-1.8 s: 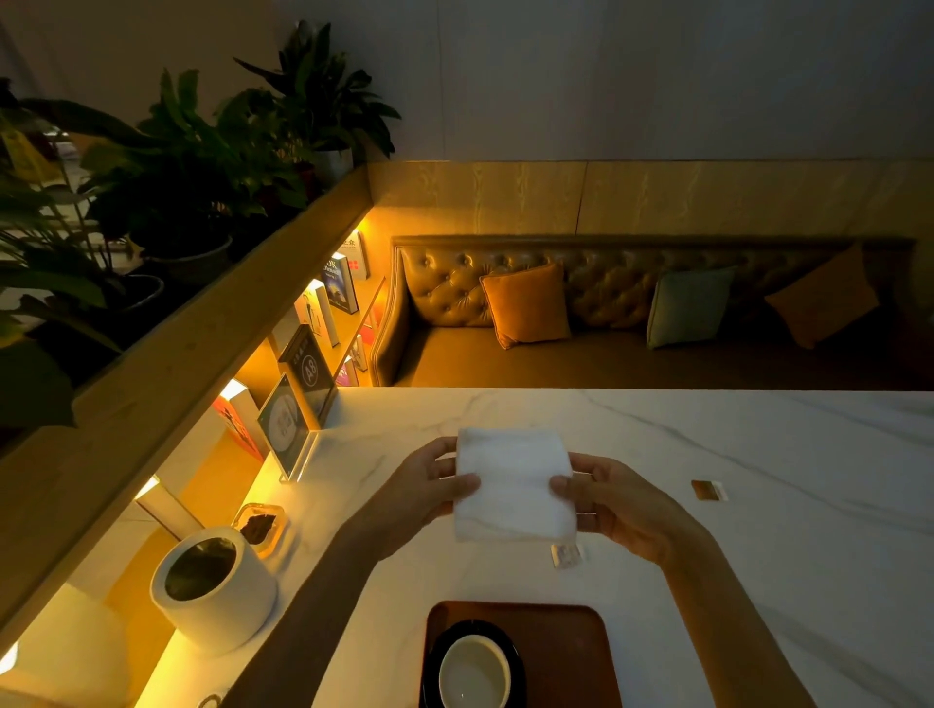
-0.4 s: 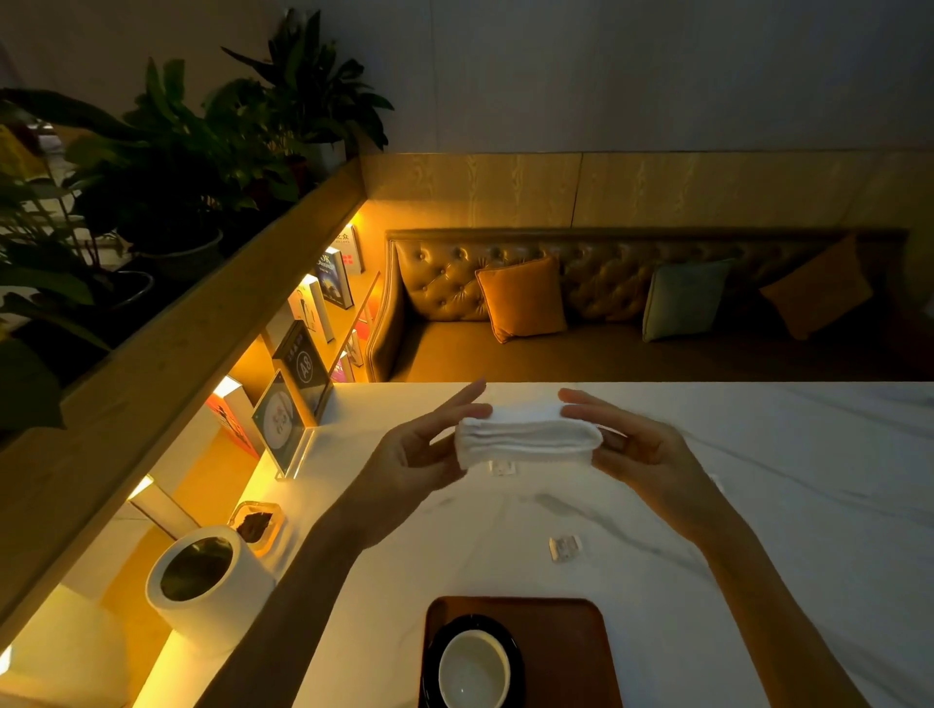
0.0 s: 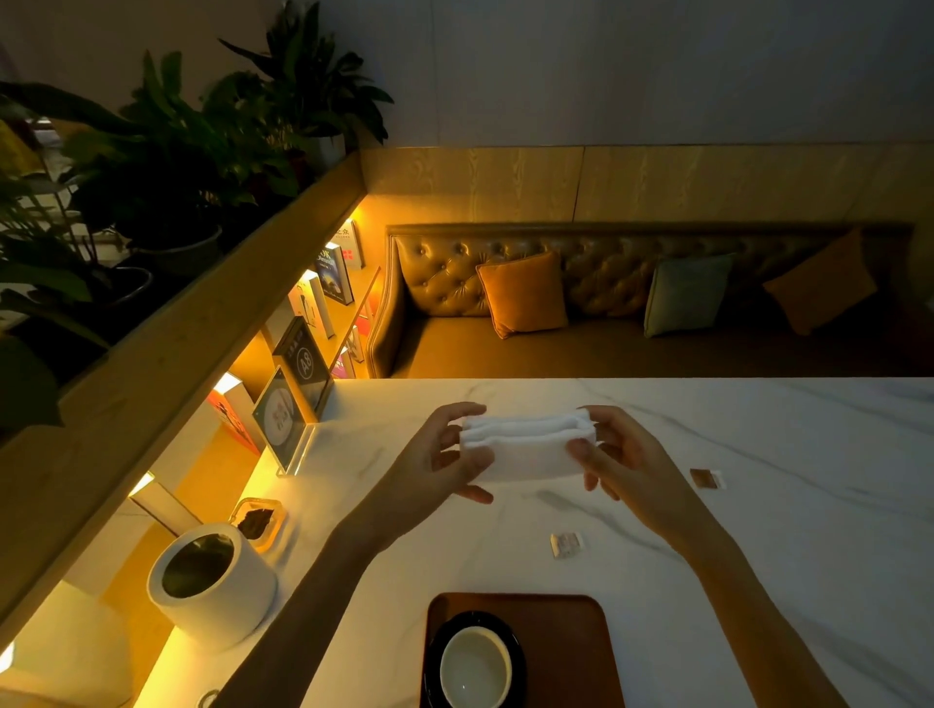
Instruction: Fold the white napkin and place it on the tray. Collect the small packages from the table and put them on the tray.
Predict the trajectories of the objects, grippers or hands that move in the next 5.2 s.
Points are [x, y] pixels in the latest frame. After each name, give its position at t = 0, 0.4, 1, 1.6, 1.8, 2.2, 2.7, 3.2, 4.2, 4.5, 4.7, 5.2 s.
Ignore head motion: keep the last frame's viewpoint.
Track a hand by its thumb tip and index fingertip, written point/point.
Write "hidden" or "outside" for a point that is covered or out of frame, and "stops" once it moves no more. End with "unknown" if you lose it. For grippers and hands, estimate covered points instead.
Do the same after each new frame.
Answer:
white napkin: [527, 444] [532, 467] [564, 605] outside outside outside outside outside outside outside outside hidden
small brown and white packet: [566, 543] [566, 543] [566, 543] [566, 543] [566, 543] [566, 543] [566, 543] [566, 543] [563, 543] [533, 515] [508, 502] [465, 486]
left hand: [494, 450]/[487, 406] [493, 440]/[499, 437] [530, 573]/[536, 580] [556, 687]/[547, 680] [552, 693]/[546, 687] [546, 699]/[542, 701] [541, 702]/[541, 705] [548, 581]/[543, 588] [545, 537]/[547, 534] [527, 524]/[528, 521] [509, 489]/[495, 487] [475, 491]/[473, 488]
right hand: [578, 443]/[566, 419] [581, 447]/[569, 436] [599, 577]/[589, 575] [619, 704]/[615, 697] outside/[613, 706] [611, 700]/[610, 700] [608, 702]/[608, 701] [615, 600]/[617, 602] [583, 536]/[583, 543] [541, 509]/[548, 509] [510, 489]/[515, 484] [496, 453]/[501, 448]

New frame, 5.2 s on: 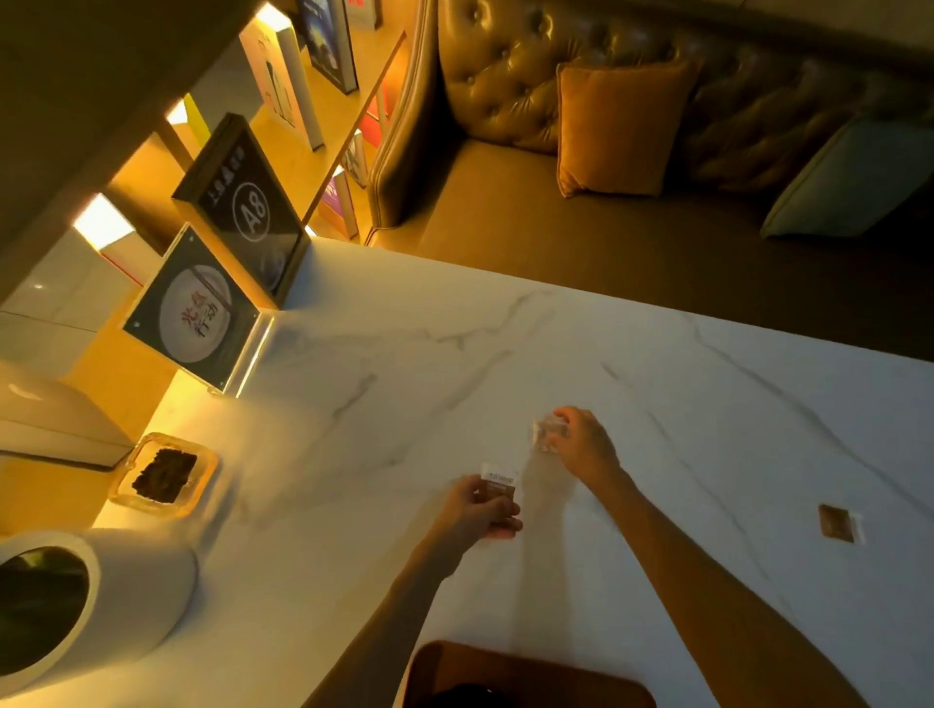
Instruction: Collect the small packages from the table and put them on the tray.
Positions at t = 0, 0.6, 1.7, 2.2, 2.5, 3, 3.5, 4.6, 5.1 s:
small brown and white packet: [549, 434] [560, 481] [642, 514] [631, 523] [632, 522] hidden hidden hidden hidden
small brown and white packet: [839, 524] [839, 524] [839, 524] [794, 512] [739, 520] [607, 585] outside outside outside
left hand: [512, 507]/[508, 494] [513, 499]/[512, 482] [656, 518]/[665, 516] [641, 528]/[655, 521] [649, 529]/[653, 521] [611, 554]/[615, 582] outside outside outside
right hand: [551, 432]/[557, 420] [559, 466]/[575, 473] [781, 515]/[768, 501] [814, 517]/[810, 516] [752, 521]/[760, 522] [620, 581]/[625, 561] outside outside outside

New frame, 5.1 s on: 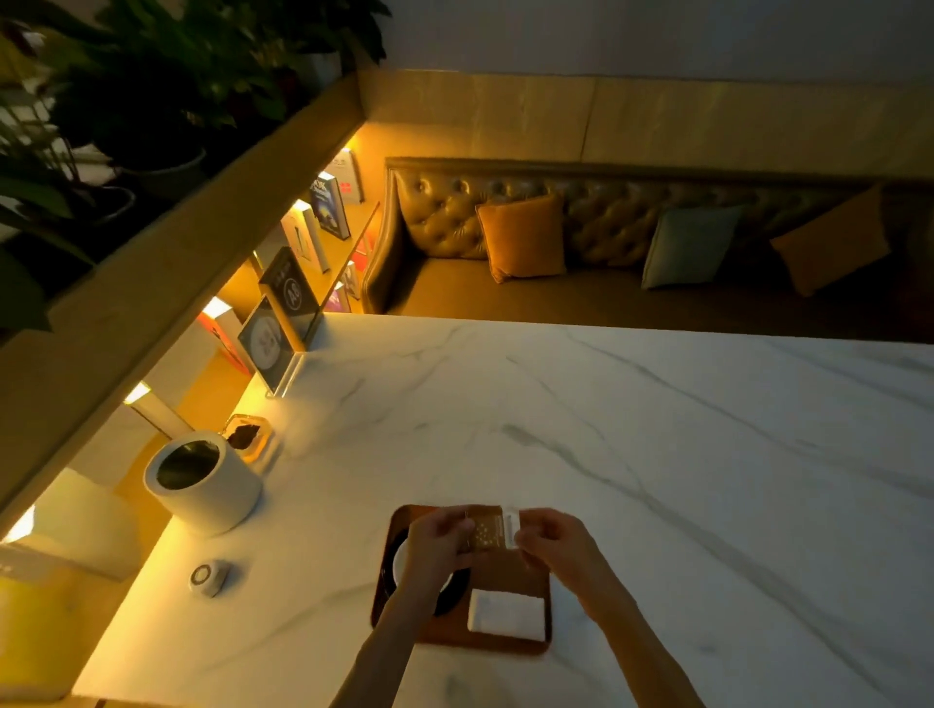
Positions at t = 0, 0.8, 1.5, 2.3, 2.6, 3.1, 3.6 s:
small brown and white packet: [492, 530] [520, 558] [518, 533] stops
left hand: [471, 526]/[473, 515] [499, 556]/[500, 552] [499, 544]/[505, 548] stops
right hand: [521, 539]/[516, 525] [541, 572]/[533, 570] [528, 557]/[521, 563] [531, 569]/[520, 549] stops

